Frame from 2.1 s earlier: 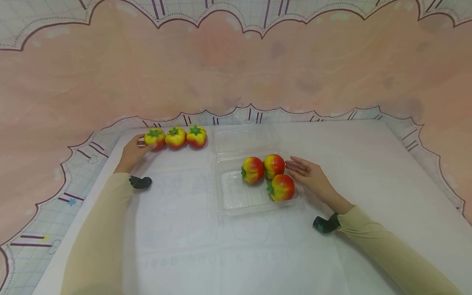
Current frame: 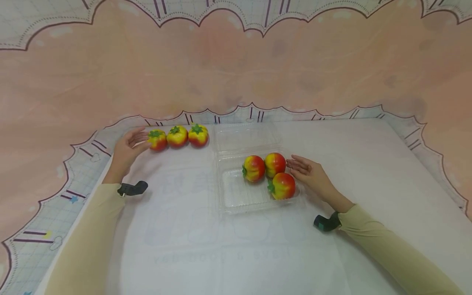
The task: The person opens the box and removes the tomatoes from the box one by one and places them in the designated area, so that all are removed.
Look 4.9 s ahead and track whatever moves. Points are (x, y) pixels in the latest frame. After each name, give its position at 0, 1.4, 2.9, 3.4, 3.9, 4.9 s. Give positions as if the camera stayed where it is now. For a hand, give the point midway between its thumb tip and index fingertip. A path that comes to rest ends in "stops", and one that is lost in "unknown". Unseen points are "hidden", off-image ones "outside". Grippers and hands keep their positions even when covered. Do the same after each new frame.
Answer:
red and yellow tomato: (254, 169) (254, 169) (254, 169) (254, 169) (254, 170) (259, 179)
left hand: (145, 135) (208, 145) (243, 158) (247, 159) (248, 162) (252, 174)

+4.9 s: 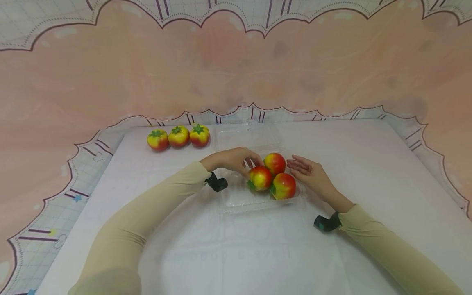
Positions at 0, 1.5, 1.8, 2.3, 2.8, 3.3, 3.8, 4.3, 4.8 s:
red and yellow tomato: (260, 179) (259, 185) (259, 187) (257, 188) (254, 192) (252, 191) (252, 186) (251, 178) (247, 167)
left hand: (253, 173) (253, 181) (253, 183) (249, 183) (247, 188) (246, 186) (244, 180) (241, 174) (236, 165)

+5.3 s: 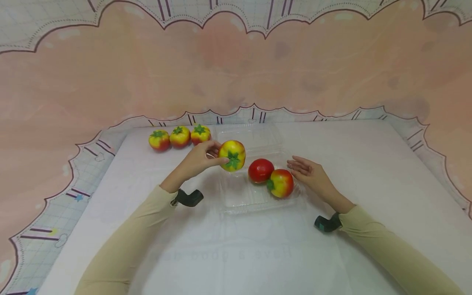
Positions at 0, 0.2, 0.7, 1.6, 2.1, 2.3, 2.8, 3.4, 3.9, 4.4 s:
red and yellow tomato: (232, 155) (221, 150) (199, 141) (165, 142) (149, 143) (144, 144) (138, 147) stops
left hand: (221, 155) (210, 151) (188, 143) (155, 145) (139, 145) (134, 146) (126, 148) stops

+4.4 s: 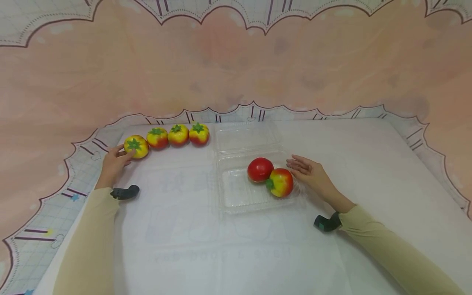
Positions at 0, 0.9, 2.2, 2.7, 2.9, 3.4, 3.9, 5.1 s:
left hand: (125, 147) (124, 147) (123, 143) (149, 137) (162, 137) (196, 144) (227, 149) (269, 168)

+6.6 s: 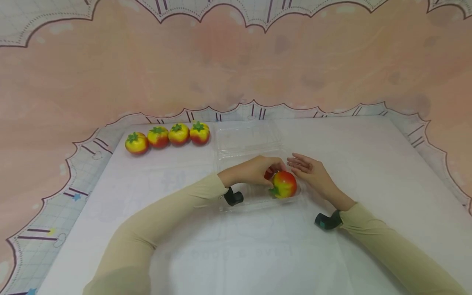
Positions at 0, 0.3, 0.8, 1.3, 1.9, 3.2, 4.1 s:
red and yellow tomato: (284, 184) (284, 185) (283, 185) (283, 185) (283, 185) (276, 172) (253, 163)
left hand: (275, 179) (274, 179) (276, 181) (276, 181) (276, 182) (267, 168) (243, 160)

